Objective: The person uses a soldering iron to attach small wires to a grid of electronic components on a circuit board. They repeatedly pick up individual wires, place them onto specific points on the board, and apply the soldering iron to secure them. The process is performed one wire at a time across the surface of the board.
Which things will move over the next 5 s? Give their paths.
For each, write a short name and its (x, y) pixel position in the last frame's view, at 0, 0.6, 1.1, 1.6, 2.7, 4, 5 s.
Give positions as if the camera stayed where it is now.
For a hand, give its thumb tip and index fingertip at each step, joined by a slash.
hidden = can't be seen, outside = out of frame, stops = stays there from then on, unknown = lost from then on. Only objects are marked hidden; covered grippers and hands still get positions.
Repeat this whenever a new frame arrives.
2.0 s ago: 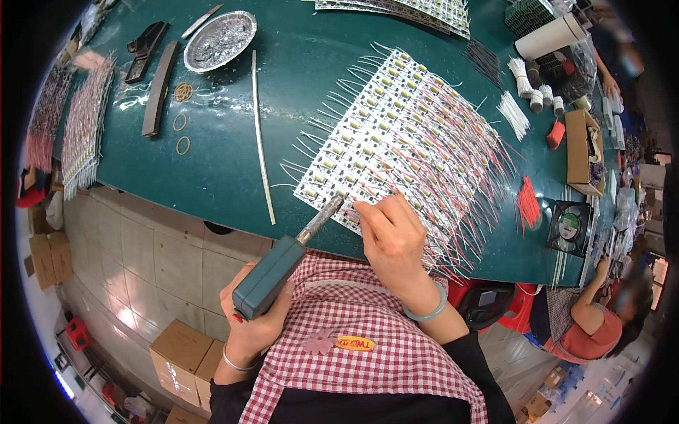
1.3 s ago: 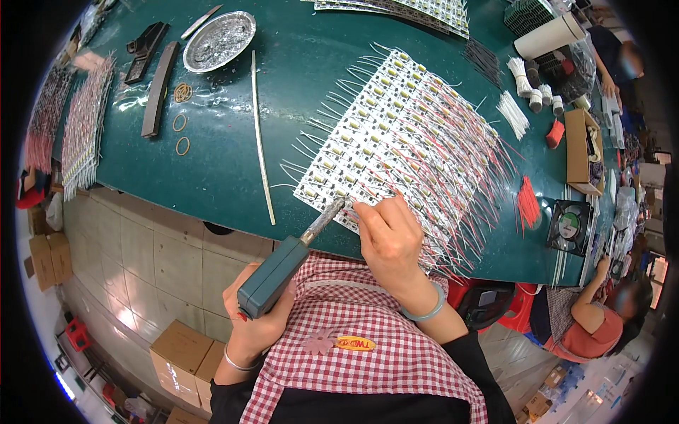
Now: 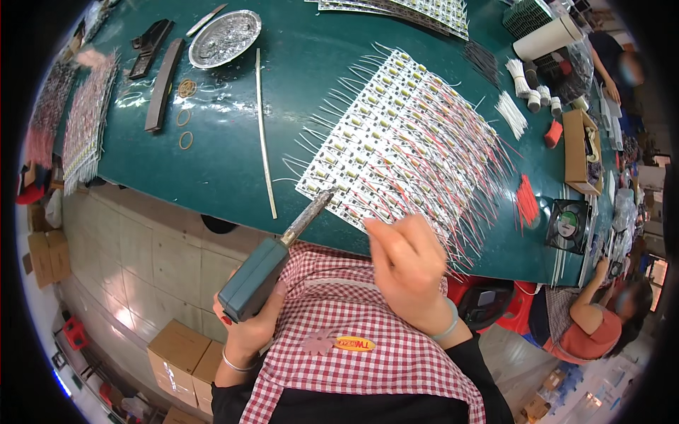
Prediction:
teal soldering gun: (263, 269) (274, 277) (276, 277) hidden (250, 260) (201, 137) (192, 87)
short red wire: (361, 223) (352, 209) (353, 210) (355, 211) hidden hidden hidden
right hand: (376, 232)/(375, 221) (356, 220)/(356, 214) (358, 219)/(358, 213) (359, 221)/(359, 213) (362, 232)/(358, 213) (366, 249)/(350, 216) (467, 83)/(470, 83)

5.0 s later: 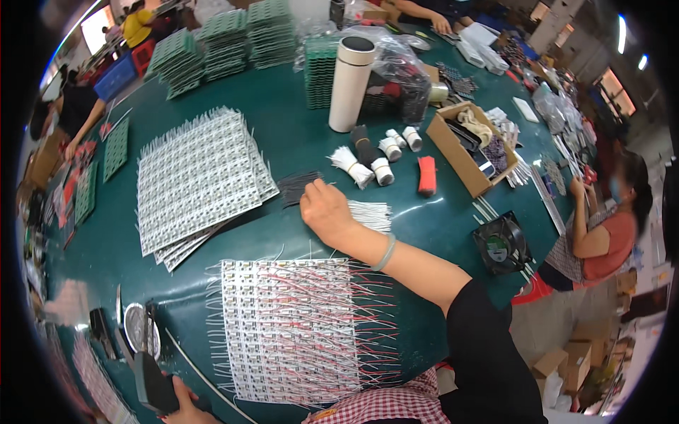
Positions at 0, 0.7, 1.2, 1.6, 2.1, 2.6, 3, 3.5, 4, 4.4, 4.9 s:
teal soldering gun: (152, 373) (159, 369) (164, 380) (167, 385) (169, 393) (167, 395) (168, 393) (170, 391) (170, 389) (201, 371) (217, 347)
small bunch of black wires: hidden hidden hidden hidden hidden hidden hidden (315, 189) (300, 212) (288, 232) (271, 260)
left hand: (172, 376)/(163, 373) (184, 375)/(165, 368) (186, 387)/(165, 380) (188, 391)/(168, 385) (190, 396)/(173, 392) (188, 397)/(172, 393) (188, 395)/(172, 390) (191, 393)/(173, 388) (192, 391)/(173, 386) (225, 380)/(197, 369) (239, 357)/(220, 350)
right hand: (310, 208)/(312, 207) (309, 200)/(309, 199) (310, 198)/(305, 194) (312, 204)/(307, 201) (296, 224)/(298, 222) (309, 216)/(306, 208) (318, 209)/(317, 202) (323, 208)/(321, 196) (331, 216)/(329, 210) (325, 219)/(322, 212) (275, 270)/(261, 264)

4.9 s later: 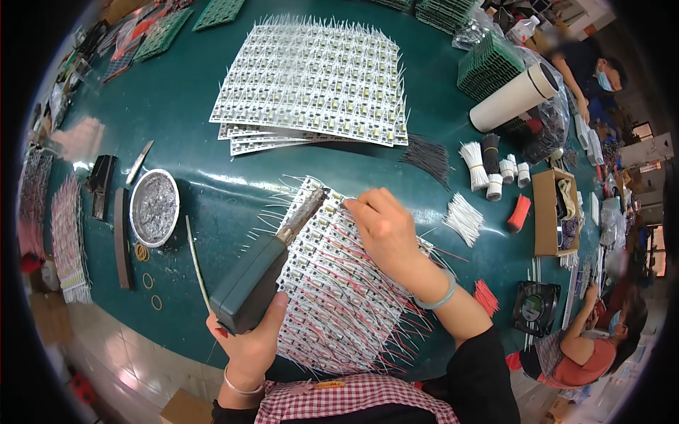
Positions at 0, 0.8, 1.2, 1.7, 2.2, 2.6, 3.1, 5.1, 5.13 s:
teal soldering gun: (257, 273) (289, 264) (293, 264) (280, 267) (270, 276) (282, 279) (285, 278) (271, 291) (271, 291)
small bunch of black wires: (364, 206) (364, 214) (366, 214) (366, 215) (362, 221) (361, 226) (361, 226) (355, 238) (355, 238)
left hand: (279, 296)/(258, 278) (300, 283)/(289, 275) (303, 280)/(291, 275) (296, 285)/(284, 276) (287, 293)/(273, 280) (291, 297)/(281, 286) (294, 296)/(284, 288) (283, 308)/(271, 295) (284, 308)/(271, 295)
right hand: (361, 218)/(351, 204) (361, 228)/(352, 207) (362, 228)/(353, 206) (362, 228)/(354, 207) (359, 235)/(353, 213) (357, 238)/(348, 218) (357, 237)/(348, 218) (352, 252)/(339, 230) (352, 252)/(340, 230)

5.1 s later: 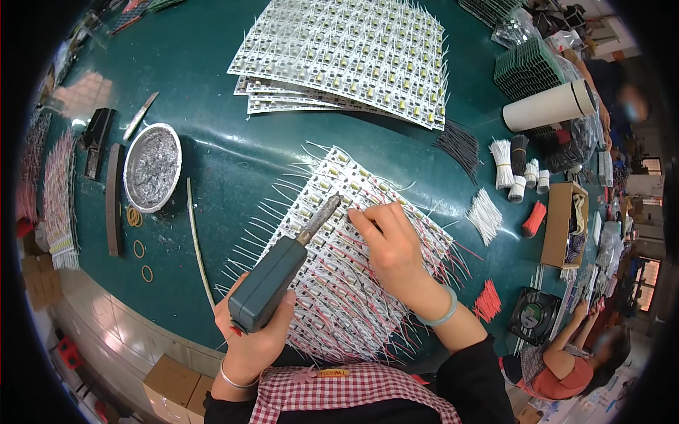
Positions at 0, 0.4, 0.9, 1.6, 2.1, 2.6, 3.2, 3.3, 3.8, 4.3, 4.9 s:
teal soldering gun: (275, 273) (271, 274) (284, 276) (280, 280) (269, 281) (263, 285) (280, 287) (282, 287) (243, 300) (168, 292) (264, 303)
small bunch of black wires: (372, 222) (375, 222) (377, 222) (376, 222) (380, 230) (370, 234) (368, 236) (369, 236) (370, 234) (372, 235) (367, 245)
left hand: (288, 294)/(275, 279) (286, 296)/(273, 281) (295, 298)/(284, 283) (291, 299)/(282, 286) (285, 301)/(272, 283) (279, 304)/(267, 287) (289, 306)/(281, 294) (290, 305)/(282, 294) (246, 310)/(227, 296) (199, 304)/(172, 283) (280, 320)/(267, 303)
right hand: (366, 236)/(357, 211) (368, 235)/(359, 213) (368, 233)/(362, 211) (367, 234)/(363, 212) (373, 244)/(367, 222) (361, 244)/(353, 223) (360, 247)/(354, 224) (360, 247)/(354, 224) (360, 245)/(355, 223) (362, 249)/(356, 228) (359, 255)/(351, 234)

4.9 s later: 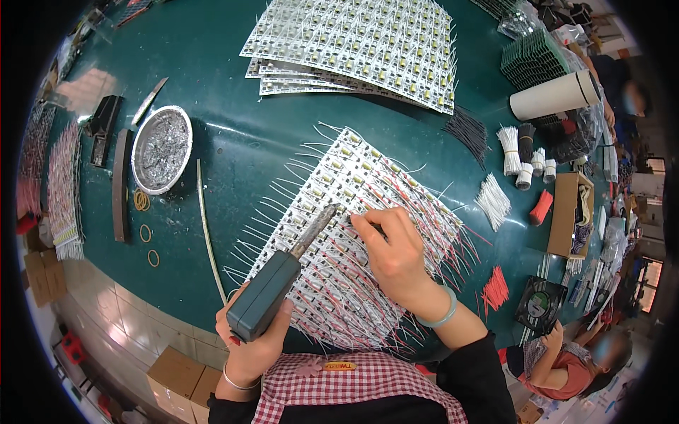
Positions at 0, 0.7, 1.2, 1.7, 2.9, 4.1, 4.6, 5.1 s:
teal soldering gun: (271, 286) (273, 279) (276, 279) (286, 276) (260, 287) (281, 283) stops
small bunch of black wires: (376, 227) (376, 218) (382, 220) (381, 219) (396, 225) (373, 228) stops
left hand: (286, 304)/(274, 286) (288, 296)/(278, 281) (289, 297)/(280, 281) (295, 293)/(288, 281) (280, 304)/(264, 287) (290, 300)/(282, 291) stops
right hand: (367, 237)/(359, 215) (369, 230)/(360, 207) (370, 230)/(363, 208) (371, 230)/(364, 207) (382, 235)/(377, 214) (364, 241)/(357, 221) stops

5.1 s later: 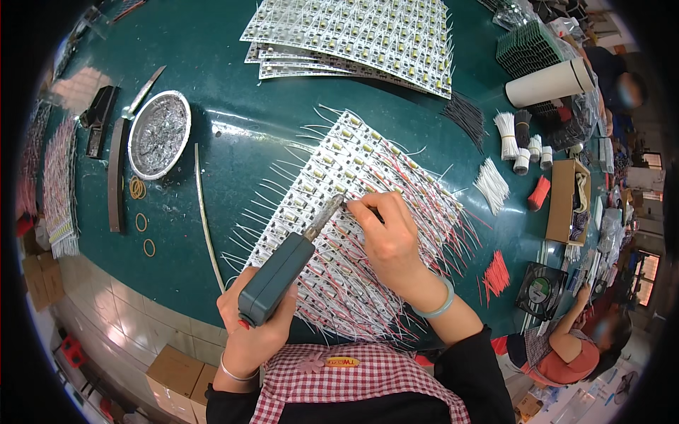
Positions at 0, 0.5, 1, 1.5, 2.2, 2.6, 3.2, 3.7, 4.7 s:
teal soldering gun: (282, 269) (270, 272) (264, 276) (268, 281) (256, 279) (251, 274) (232, 267) (233, 273) (263, 279)
small bunch of black wires: (373, 211) (374, 212) (374, 224) (367, 224) (375, 200) (414, 196) hidden hidden (364, 226)
left hand: (289, 287)/(282, 281) (285, 291)/(275, 277) (281, 294)/(266, 278) (281, 299)/(269, 284) (276, 297)/(260, 284) (269, 294)/(245, 280) (255, 288)/(235, 271) (254, 294)/(237, 277) (278, 302)/(266, 287)
right hand: (365, 224)/(356, 204) (366, 224)/(356, 204) (365, 235)/(357, 217) (357, 233)/(349, 216) (376, 221)/(366, 195) (414, 187)/(398, 181) (449, 157)/(445, 146) (444, 158)/(442, 149) (355, 237)/(347, 216)

